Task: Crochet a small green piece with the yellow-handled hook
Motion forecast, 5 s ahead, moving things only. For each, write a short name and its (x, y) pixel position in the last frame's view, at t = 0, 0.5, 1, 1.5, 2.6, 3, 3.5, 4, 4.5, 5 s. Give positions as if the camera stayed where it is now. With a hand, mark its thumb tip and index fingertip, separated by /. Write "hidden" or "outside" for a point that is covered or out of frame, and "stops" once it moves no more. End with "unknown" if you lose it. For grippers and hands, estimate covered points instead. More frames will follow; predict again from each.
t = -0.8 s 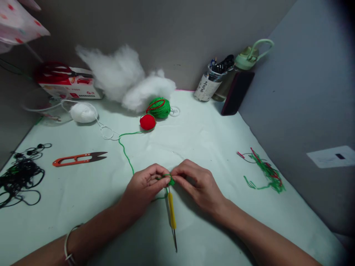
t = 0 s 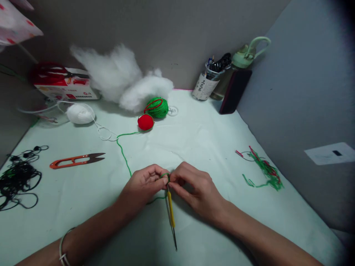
small green crochet piece: (168, 179) (168, 178) (168, 181) (168, 182) (163, 180) (163, 181) (162, 182) (160, 176) (158, 176) (158, 179)
orange thread snips: (78, 160) (78, 160) (78, 160) (78, 160) (78, 160) (78, 160) (78, 160) (78, 160) (78, 160) (62, 172)
left hand: (173, 179)/(169, 179) (171, 179)/(168, 183) (170, 181)/(163, 182) (170, 181)/(164, 180) (171, 182)/(165, 179) (171, 184)/(162, 182) (170, 183)/(160, 180) (167, 174)/(157, 174) (165, 171)/(160, 176) unknown
right hand: (170, 182)/(172, 188) (171, 182)/(167, 182) (174, 180)/(172, 187) (175, 181)/(173, 187) (172, 181)/(172, 189) (173, 183)/(172, 191) (177, 179)/(177, 186) (173, 181)/(178, 188) (164, 164)/(160, 168) (72, 167)/(76, 170)

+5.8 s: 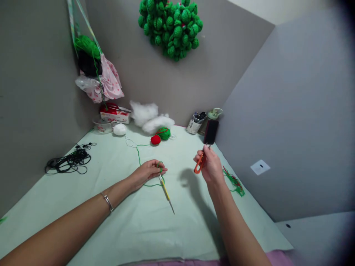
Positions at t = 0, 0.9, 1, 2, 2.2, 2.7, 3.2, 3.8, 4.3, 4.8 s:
yellow-handled crochet hook: (166, 192) (167, 192) (166, 191) (197, 193) (202, 203) (209, 216) (205, 215) (204, 219) (209, 217) (217, 212)
small green crochet piece: (161, 169) (163, 170) (162, 169) (170, 185) (178, 196) (184, 201) (186, 204) (184, 205) (191, 210) (201, 203)
orange thread snips: (200, 161) (171, 171) (170, 168) (186, 174) stops
left hand: (165, 170)/(162, 167) (165, 172)/(163, 167) (165, 172)/(162, 168) (171, 187)/(168, 182) (181, 198)/(177, 192) (190, 205)/(186, 203) (188, 207)/(184, 188) (187, 206)/(183, 186) (191, 213)/(188, 192) (165, 196)/(168, 194)
right hand: (203, 144)/(203, 153) (169, 169)/(168, 178) (171, 166)/(170, 177) (187, 191)/(180, 189) (192, 198)/(187, 197) (195, 206)/(189, 202) (187, 205)/(190, 204) (188, 206)/(188, 207) (192, 210)/(196, 209) (202, 204)/(205, 203)

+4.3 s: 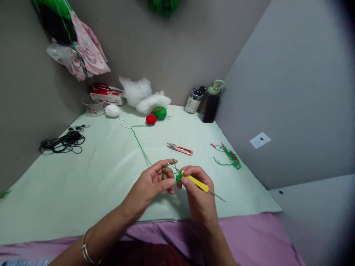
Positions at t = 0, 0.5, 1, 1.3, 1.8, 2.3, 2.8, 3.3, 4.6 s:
yellow-handled crochet hook: (197, 183) (206, 179) (210, 179) (198, 180) (208, 190) (198, 195) (193, 198) (194, 184) (193, 188)
small green crochet piece: (179, 177) (190, 172) (195, 171) (183, 173) (190, 174) (179, 180) (177, 178) (175, 176) (173, 178)
short green yarn scrap: hidden (163, 175) (138, 136) (213, 107) (228, 170) stops
left hand: (179, 179)/(178, 163) (158, 169)/(162, 168) (141, 146)/(138, 149) (196, 106)/(203, 109) (176, 163)/(178, 156) (175, 180)/(175, 175) (179, 177)/(175, 161) (178, 174)/(176, 164) (176, 174)/(175, 167)
right hand: (180, 177)/(185, 176) (191, 172)/(195, 172) (196, 170)/(198, 171) (182, 172)/(185, 172) (192, 175)/(195, 178) (181, 179)/(183, 183) (179, 183)/(178, 183) (177, 176)/(180, 176) (175, 179)/(179, 180)

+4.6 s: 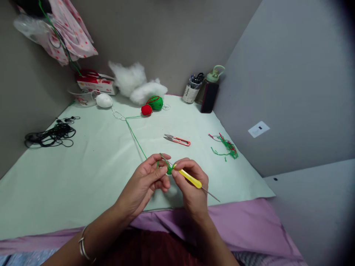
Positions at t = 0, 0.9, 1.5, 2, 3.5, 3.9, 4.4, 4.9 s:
yellow-handled crochet hook: (190, 178) (199, 176) (202, 177) (203, 174) (213, 193) (212, 194) (212, 195) (207, 171)
small green crochet piece: (169, 169) (173, 173) (173, 176) (173, 173) (170, 175) (168, 174) (168, 176) (171, 175)
left hand: (173, 165)/(171, 158) (175, 168)/(173, 152) (177, 177)/(164, 147) (175, 172)/(165, 147) (173, 173)/(169, 151) (172, 175)/(168, 151) (171, 176)/(163, 145) (173, 174)/(168, 148)
right hand: (171, 170)/(176, 171) (184, 171)/(180, 169) (185, 173)/(180, 176) (185, 171)/(178, 168) (186, 183)/(176, 186) (186, 181)/(175, 183) (184, 184)/(173, 188) (195, 167)/(188, 171)

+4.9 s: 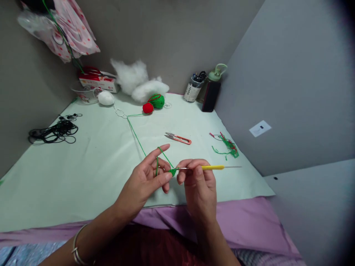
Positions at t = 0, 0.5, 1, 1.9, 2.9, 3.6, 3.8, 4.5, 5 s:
yellow-handled crochet hook: (209, 168) (213, 175) (218, 185) (212, 192) (205, 176) (212, 171) (214, 174) (187, 207) (207, 179)
left hand: (174, 170)/(169, 145) (173, 169)/(170, 146) (173, 171)/(172, 148) (173, 167)/(174, 149) (179, 169)/(179, 154) (176, 173)/(177, 156) (175, 174)/(176, 155) (178, 173)/(174, 152) (179, 171)/(177, 152)
right hand: (197, 164)/(190, 168) (194, 172)/(185, 176) (193, 178)/(184, 182) (188, 180)/(180, 174) (186, 169)/(181, 169) (195, 168)/(188, 172) (195, 170)/(186, 172) (177, 182)/(170, 175) (188, 170)/(180, 170)

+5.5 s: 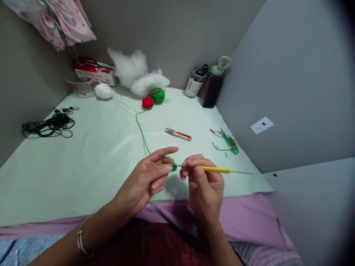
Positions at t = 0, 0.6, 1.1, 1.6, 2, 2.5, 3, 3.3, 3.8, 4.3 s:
yellow-handled crochet hook: (212, 169) (214, 166) (186, 205) (209, 177) (214, 171) (208, 163) (213, 190) (216, 191) (218, 175) (215, 196)
left hand: (177, 163)/(178, 150) (176, 168)/(176, 150) (178, 170)/(173, 146) (180, 167)/(178, 148) (176, 164)/(178, 151) (177, 165)/(177, 153) (175, 168)/(174, 154) (179, 174)/(176, 153) (175, 170)/(177, 154) (175, 171)/(174, 155)
right hand: (194, 164)/(187, 165) (194, 164)/(186, 167) (175, 179)/(167, 172) (183, 168)/(175, 164) (193, 165)/(187, 165) (196, 160)/(187, 163) (185, 178)/(176, 177) (189, 176)/(180, 175) (197, 171)/(189, 174) (188, 183)/(178, 182)

